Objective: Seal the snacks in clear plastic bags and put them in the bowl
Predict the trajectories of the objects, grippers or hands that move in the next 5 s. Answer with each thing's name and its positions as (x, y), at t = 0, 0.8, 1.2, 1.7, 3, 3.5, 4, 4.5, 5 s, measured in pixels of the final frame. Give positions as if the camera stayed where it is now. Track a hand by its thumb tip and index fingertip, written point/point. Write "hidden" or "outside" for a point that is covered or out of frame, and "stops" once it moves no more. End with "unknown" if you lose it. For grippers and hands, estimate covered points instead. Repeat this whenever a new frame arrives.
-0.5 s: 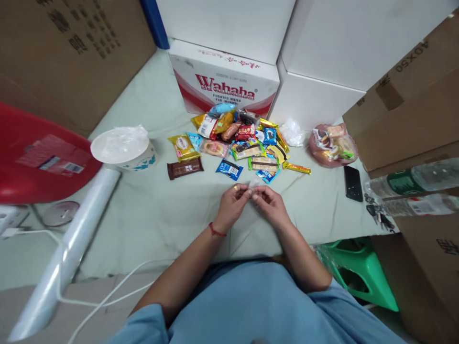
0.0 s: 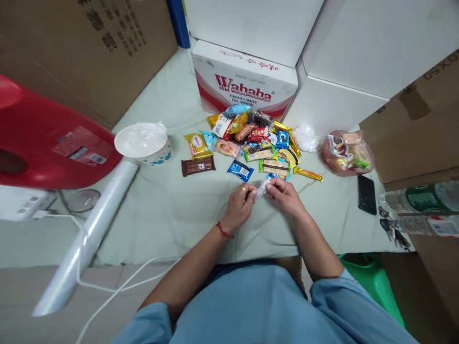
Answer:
clear plastic wrap sheet: (262, 188) (262, 193) (258, 185) (265, 189) (255, 189) (254, 186) (261, 185) (267, 193) (257, 198)
left hand: (255, 191)/(256, 197) (262, 192)/(256, 194) (246, 181)/(241, 186) (253, 192)/(255, 191) (242, 183)/(242, 184) (239, 178)/(234, 182) (257, 190)/(248, 185) (243, 201)/(238, 204) (230, 180)/(235, 180)
right hand: (266, 186)/(267, 191) (269, 186)/(268, 192) (270, 187)/(272, 188) (278, 181)/(275, 186) (267, 187)/(269, 178) (263, 195)/(266, 183) (270, 185)/(269, 185) (301, 192)/(301, 192) (293, 195)/(293, 196)

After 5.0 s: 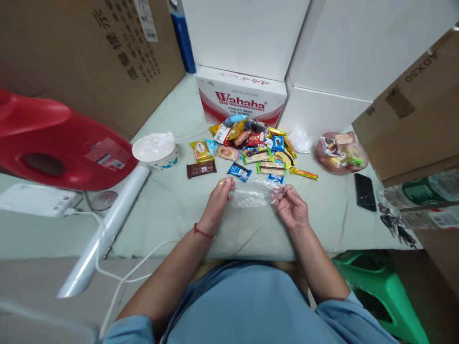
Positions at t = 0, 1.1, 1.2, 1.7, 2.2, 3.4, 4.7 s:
clear plastic wrap sheet: (252, 194) (264, 201) (265, 201) (254, 202) (258, 205) (258, 187) (258, 208)
left hand: (228, 177)/(233, 179) (254, 190)/(253, 196) (257, 193)/(256, 197) (228, 186)/(226, 192) (234, 205)/(231, 200) (241, 181)/(240, 185) (224, 216)/(230, 197)
right hand: (286, 190)/(286, 191) (297, 184)/(280, 198) (281, 186)/(273, 191) (284, 185)/(284, 189) (284, 183)/(286, 189) (263, 196)/(262, 199) (296, 194)/(297, 189)

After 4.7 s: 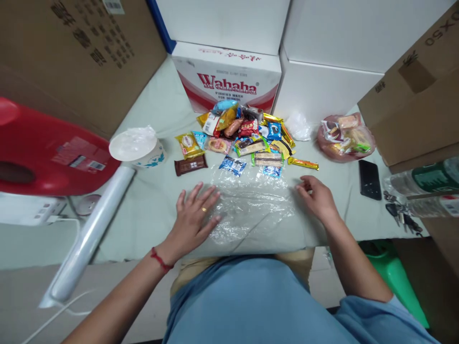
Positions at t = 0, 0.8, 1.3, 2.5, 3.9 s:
yellow snack packet: (227, 118) (227, 118) (254, 147) (249, 199) (251, 199)
clear plastic wrap sheet: (252, 205) (251, 210) (251, 210) (249, 215) (248, 191)
left hand: (217, 215)/(222, 195) (222, 213)/(227, 195) (223, 213)/(226, 195) (208, 241)/(224, 226) (241, 209)/(250, 202)
right hand: (294, 188)/(296, 182) (249, 136)/(241, 129) (251, 141)/(249, 144) (276, 239)/(269, 225) (256, 170)/(253, 162)

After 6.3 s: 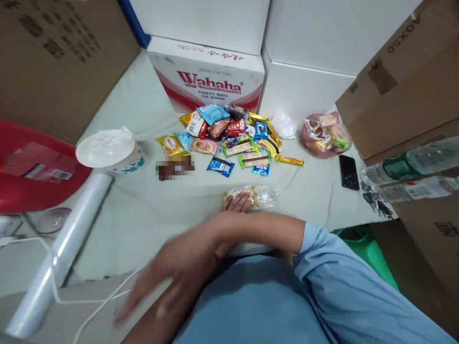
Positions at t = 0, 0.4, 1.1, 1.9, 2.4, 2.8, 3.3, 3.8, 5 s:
yellow snack packet: (242, 197) (242, 195) (236, 196) (239, 194) (287, 179) (337, 128) stops
clear plastic wrap sheet: (255, 197) (257, 197) (237, 196) (239, 195) (286, 180) (337, 130) stops
clear plastic wrap sheet: hidden hidden hidden hidden hidden hidden (285, 123) (289, 124) (237, 185)
crumpled clear plastic wad: hidden hidden hidden hidden hidden hidden (283, 124) (285, 126) (283, 161)
left hand: (248, 215)/(253, 202) (248, 215)/(256, 200) (243, 215)/(253, 203) (223, 208)/(216, 192) (235, 211)/(234, 200) (215, 229)/(216, 222) (216, 229)/(220, 223) (210, 231)/(215, 226) (234, 178)/(232, 179)

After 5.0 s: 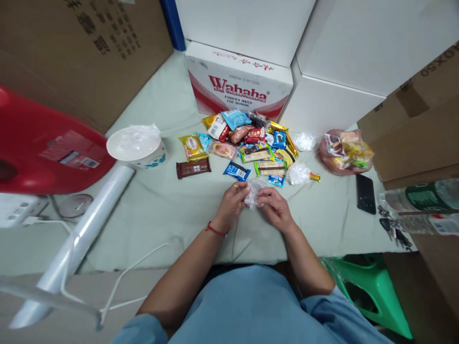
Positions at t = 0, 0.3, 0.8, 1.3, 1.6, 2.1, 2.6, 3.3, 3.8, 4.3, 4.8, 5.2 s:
clear plastic wrap sheet: (253, 194) (250, 197) (264, 200) (263, 188) (261, 185) (260, 199) (257, 197) (260, 199) (257, 195) (268, 197) (254, 216) (239, 213)
left hand: (251, 187)/(247, 187) (246, 188)/(240, 188) (267, 212)/(263, 196) (260, 198)/(261, 200) (241, 185)/(241, 184) (248, 187)/(247, 196) (241, 182)/(245, 192) (241, 182)/(249, 193) (229, 178)/(241, 185) (240, 191)/(246, 183) (242, 232)/(244, 208) (227, 210)/(230, 213)
right hand: (261, 206)/(255, 205) (267, 200)/(262, 197) (273, 187)/(275, 193) (263, 196)/(267, 182) (278, 190)/(280, 183) (274, 193)/(268, 190) (291, 189)/(287, 189) (284, 191)/(284, 191) (280, 201)/(283, 203) (309, 203)/(308, 206) (264, 206)/(262, 211) (243, 206)/(241, 210)

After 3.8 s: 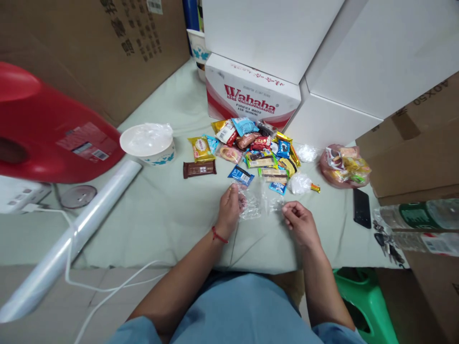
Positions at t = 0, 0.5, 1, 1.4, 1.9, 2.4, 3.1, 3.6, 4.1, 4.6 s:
clear plastic wrap sheet: (260, 201) (271, 203) (257, 220) (242, 217) (248, 210) (255, 231) stops
crumpled clear plastic wad: (300, 183) (300, 183) (300, 183) (300, 183) (300, 183) (300, 183) (301, 183) (317, 161) (307, 153) (307, 153)
light blue snack packet: (245, 126) (245, 126) (245, 126) (245, 126) (245, 126) (245, 126) (245, 126) (245, 126) (238, 125) (245, 209)
left hand: (236, 182)/(246, 189) (246, 194)/(251, 188) (246, 235)/(249, 212) (232, 212)/(234, 215) (240, 211)/(235, 215) (218, 235)/(221, 224) (217, 200)/(200, 187) (225, 217)/(228, 199) stops
right hand: (282, 208)/(285, 211) (311, 212)/(309, 215) (269, 211)/(266, 216) (249, 210)/(246, 213) (263, 221)/(258, 225) (295, 229)/(291, 220) (295, 195)/(296, 189) (315, 172)/(315, 163) (239, 133)/(243, 121) (263, 207)/(255, 207)

